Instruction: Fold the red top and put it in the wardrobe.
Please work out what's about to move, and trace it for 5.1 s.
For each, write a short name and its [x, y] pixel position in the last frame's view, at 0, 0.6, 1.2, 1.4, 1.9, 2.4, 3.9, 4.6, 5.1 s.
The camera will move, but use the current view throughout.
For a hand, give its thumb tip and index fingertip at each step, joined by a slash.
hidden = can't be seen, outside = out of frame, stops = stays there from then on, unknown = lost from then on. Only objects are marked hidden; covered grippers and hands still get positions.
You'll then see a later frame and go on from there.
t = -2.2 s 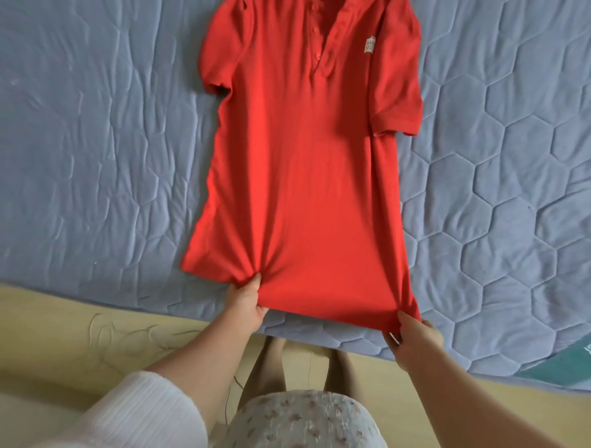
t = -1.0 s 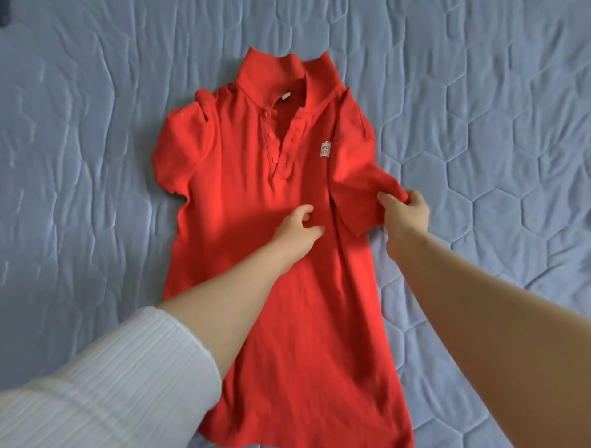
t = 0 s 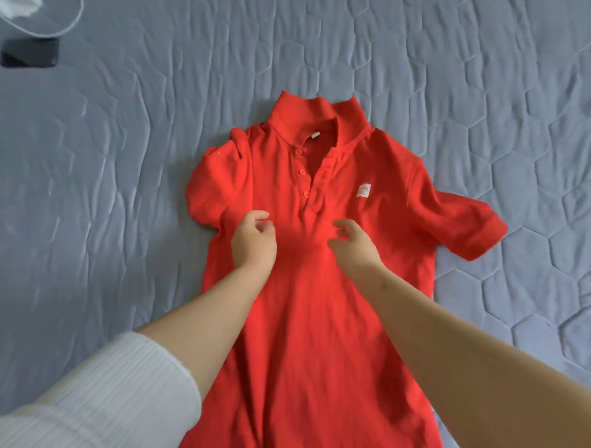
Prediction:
red polo shirt: [314, 282] [299, 252] [302, 249] [301, 248] [300, 272] [300, 271] [360, 269] [349, 261] [334, 271]
left hand: [263, 223]/[264, 213] [194, 184]/[198, 180] [165, 199]/[162, 190] [180, 183]/[188, 184] [182, 187]/[163, 167] [252, 202]/[237, 150] [407, 158]/[419, 158] [378, 145]/[399, 178] [365, 197]/[377, 176]
right hand: [333, 239]/[331, 218] [265, 253]/[290, 236] [259, 258]/[288, 236] [264, 252]/[281, 235] [267, 232]/[289, 211] [308, 227]/[329, 209] [443, 237]/[446, 240] [396, 236]/[394, 225] [401, 263]/[406, 227]

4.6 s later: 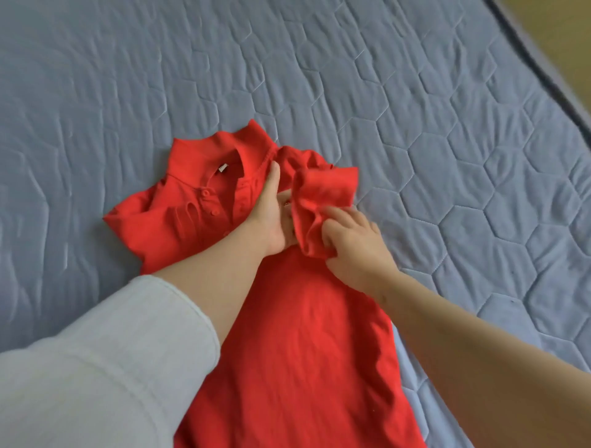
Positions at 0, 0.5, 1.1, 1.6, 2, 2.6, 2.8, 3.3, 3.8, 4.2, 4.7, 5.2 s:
red polo shirt: [286, 296] [280, 308] [300, 326] [267, 340] [203, 327] [173, 357] [180, 351] [181, 365] [181, 378] [152, 419] outside outside
left hand: [282, 162]/[318, 190] [289, 219]/[295, 194] [341, 224]/[334, 216] [281, 230]/[289, 205] [169, 232]/[167, 205] [141, 287]/[112, 233] [141, 342]/[113, 296] outside outside outside outside outside
right hand: [331, 252]/[323, 242] [348, 279]/[343, 238] [373, 352]/[387, 354] [354, 411]/[342, 371] outside/[221, 380] outside outside outside outside outside outside outside

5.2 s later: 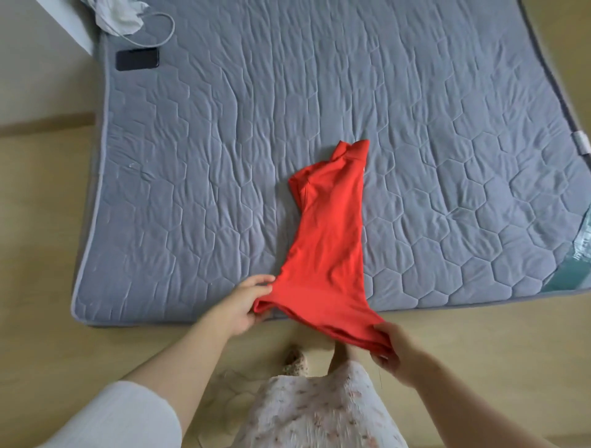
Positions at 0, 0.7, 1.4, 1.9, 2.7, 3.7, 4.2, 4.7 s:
red polo shirt: [328, 245] [331, 179] [331, 193] [331, 180] [325, 218] [328, 212] [325, 219] [324, 219]
left hand: [272, 291]/[276, 279] [303, 182]/[288, 180] [303, 203]/[283, 205] [312, 173]/[310, 174] [299, 234]/[295, 232] [294, 212]/[284, 195] [322, 222]/[318, 204] [305, 216]/[286, 200]
right hand: [370, 329]/[372, 331] [363, 183]/[370, 187] [355, 209]/[359, 212] [351, 161]/[353, 167] [350, 216]/[355, 222] [360, 200]/[367, 183] [325, 216]/[328, 201] [339, 211]/[356, 195]

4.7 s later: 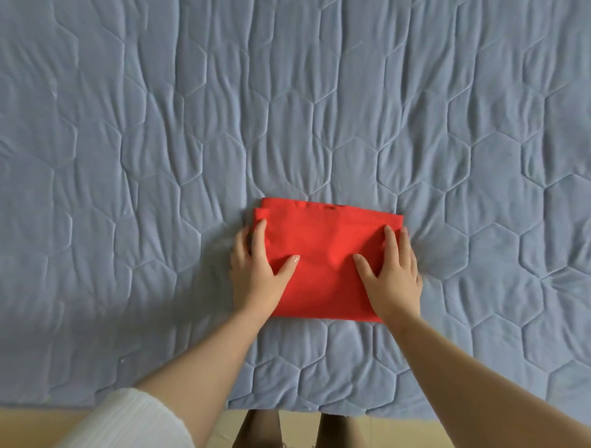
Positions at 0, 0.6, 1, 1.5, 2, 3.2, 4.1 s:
red polo shirt: [327, 260] [263, 305] hidden hidden hidden hidden hidden
left hand: [293, 254]/[263, 218] [190, 282]/[213, 288] unknown
right hand: [356, 253]/[388, 221] [316, 282]/[306, 279] unknown

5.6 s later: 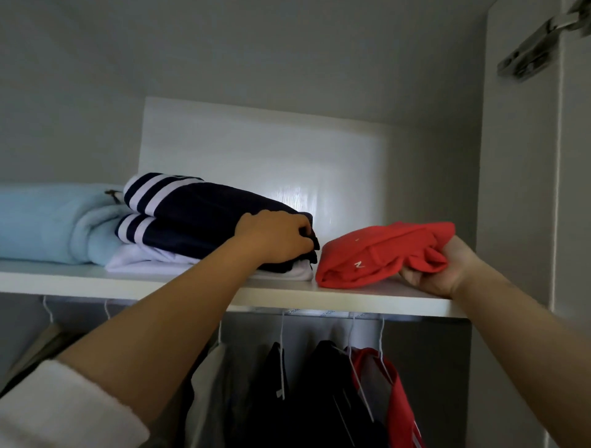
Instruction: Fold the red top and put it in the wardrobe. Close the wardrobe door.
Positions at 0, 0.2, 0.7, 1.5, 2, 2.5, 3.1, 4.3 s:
red polo shirt: [383, 253] [380, 257] [383, 265] [347, 257] [358, 270] stops
left hand: [309, 235]/[309, 226] [308, 236]/[309, 224] [307, 236]/[312, 221] [309, 242]/[296, 222] [299, 262]/[296, 208] unknown
right hand: [403, 236]/[407, 234] [407, 247]/[401, 248] [354, 225]/[348, 221] [322, 254]/[328, 241] [327, 257]/[330, 225] unknown

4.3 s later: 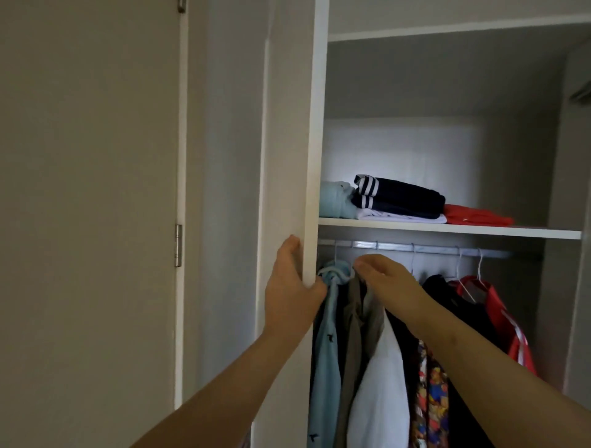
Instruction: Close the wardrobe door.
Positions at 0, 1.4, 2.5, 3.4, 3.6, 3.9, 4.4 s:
white wardrobe door: [294, 212] [327, 226] [343, 251] stops
white wardrobe door: outside outside outside [556, 275] [517, 269] [496, 259] [507, 253]
left hand: [322, 278]/[294, 235] [409, 282]/[394, 247] outside [555, 304]/[581, 286] [485, 296]/[504, 279] [413, 280]/[424, 266] [385, 276]/[391, 263]
right hand: [353, 258]/[348, 261] [436, 261]/[431, 264] outside outside [552, 307]/[552, 318] [457, 279]/[459, 289] [424, 265]/[429, 274]

